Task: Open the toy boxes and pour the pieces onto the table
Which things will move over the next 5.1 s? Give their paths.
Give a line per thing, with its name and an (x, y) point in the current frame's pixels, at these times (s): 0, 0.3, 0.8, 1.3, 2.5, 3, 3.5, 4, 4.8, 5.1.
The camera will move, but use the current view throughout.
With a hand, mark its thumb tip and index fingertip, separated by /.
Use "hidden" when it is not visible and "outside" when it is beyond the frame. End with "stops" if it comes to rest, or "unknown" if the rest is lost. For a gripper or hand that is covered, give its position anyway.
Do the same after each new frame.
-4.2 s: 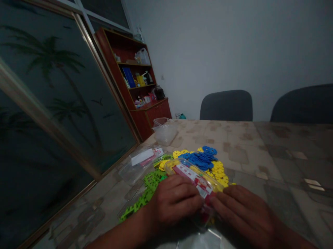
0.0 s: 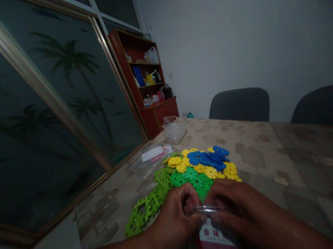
clear plastic box of red toy pieces: (214, 234) (215, 236) (211, 237) (221, 228) (229, 228) (228, 225) (219, 225) (213, 235) (210, 226) (224, 218)
left hand: (212, 221)/(193, 210) (206, 230)/(194, 216) (202, 235)/(191, 215) outside/(212, 190) outside/(202, 191) (222, 203)/(218, 187) (222, 201)/(216, 194) (230, 223)/(227, 211) (218, 199)/(217, 193) outside/(231, 199)
right hand: (218, 214)/(215, 215) (217, 215)/(209, 213) (207, 214)/(204, 211) (212, 210)/(207, 206) (245, 205)/(251, 201) (237, 201)/(238, 197) (258, 224)/(250, 228) (254, 233)/(244, 232) (240, 200)/(233, 210) (243, 195)/(238, 203)

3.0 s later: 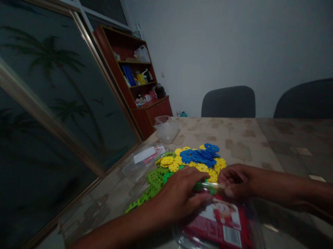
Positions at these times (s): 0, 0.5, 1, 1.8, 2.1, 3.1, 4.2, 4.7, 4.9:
clear plastic box of red toy pieces: (216, 220) (208, 220) (202, 231) (200, 223) (213, 213) (201, 199) (205, 202) (210, 219) (201, 199)
left hand: (210, 199)/(208, 183) (211, 197)/(205, 191) (218, 217)/(215, 206) (207, 195)/(206, 190) (218, 245)/(219, 194) (200, 191)/(202, 180) (212, 187)/(210, 182) (176, 234)/(169, 186) (200, 234)/(168, 173)
right hand: (223, 195)/(226, 191) (243, 215)/(237, 220) (238, 225)/(231, 224) (226, 194)/(221, 205) (230, 189)/(225, 197) (228, 192)/(215, 181) (221, 186)/(213, 179) (257, 220)/(240, 203) (249, 206)/(233, 193)

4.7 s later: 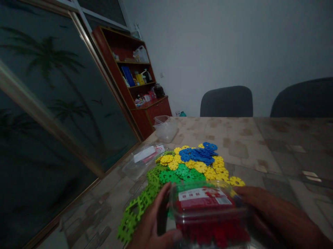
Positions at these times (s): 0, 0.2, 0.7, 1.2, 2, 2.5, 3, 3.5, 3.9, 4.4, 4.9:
clear plastic box of red toy pieces: (208, 213) (200, 194) (204, 187) (212, 186) (213, 192) (213, 196) (215, 191) (215, 186) stops
left hand: (175, 226)/(168, 183) (198, 226)/(168, 171) (210, 206)/(185, 160) (216, 197)/(200, 159) (220, 200)/(193, 153) (223, 197)/(210, 162) (224, 191)/(207, 151) (219, 191)/(200, 150) (219, 192)/(198, 154) (220, 192)/(211, 163) (230, 205)/(199, 153)
right hand: (252, 214)/(236, 198) (245, 200)/(229, 188) (218, 209)/(211, 199) (230, 198)/(219, 191) (241, 199)/(227, 192) (238, 198)/(220, 189) (236, 185)/(216, 175) (227, 173)/(208, 164) (221, 172)/(206, 166) (214, 168)/(201, 166) (241, 188)/(218, 172)

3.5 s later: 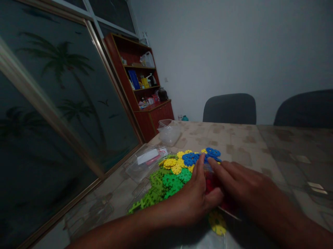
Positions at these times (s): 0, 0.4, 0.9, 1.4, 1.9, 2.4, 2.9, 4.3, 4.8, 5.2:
clear plastic box of red toy pieces: (220, 192) (219, 193) (219, 193) (220, 194) (226, 192) (227, 194) (231, 203) (234, 208) (233, 211) (233, 212)
left hand: (224, 197)/(205, 155) (224, 198)/(202, 159) (225, 198)/(215, 169) (235, 212)/(203, 158) (243, 216)/(212, 162) (243, 219)/(209, 166) (247, 234)/(212, 173) (245, 232)/(211, 171) outside/(211, 173) (248, 239)/(209, 173)
right hand: (232, 180)/(213, 170) (225, 179)/(211, 172) (219, 174)/(206, 172) (247, 195)/(223, 178) (266, 201)/(237, 183) (268, 205)/(248, 204) (250, 198)/(236, 193) (216, 166)/(213, 169) (216, 175)/(213, 175) (217, 172)/(216, 176)

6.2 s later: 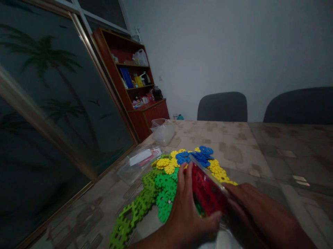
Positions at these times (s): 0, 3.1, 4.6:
clear plastic box of red toy pieces: (211, 196) (198, 243) (192, 246)
left hand: (220, 215)/(189, 166) (188, 234)/(177, 226) (184, 234)/(178, 227)

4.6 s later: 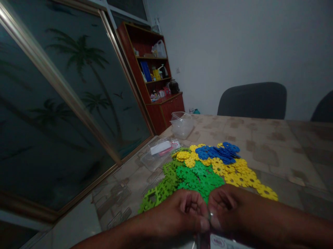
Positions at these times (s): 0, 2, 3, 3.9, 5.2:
clear plastic box of red toy pieces: (221, 241) (236, 226) (240, 223) (237, 227) (214, 234)
left hand: (214, 228)/(203, 219) outside/(209, 200) outside/(214, 195) outside/(210, 199) (252, 246)/(237, 225)
right hand: (217, 229)/(221, 221) (210, 209)/(218, 205) (203, 189)/(216, 192) (251, 209)/(264, 213) outside/(258, 245)

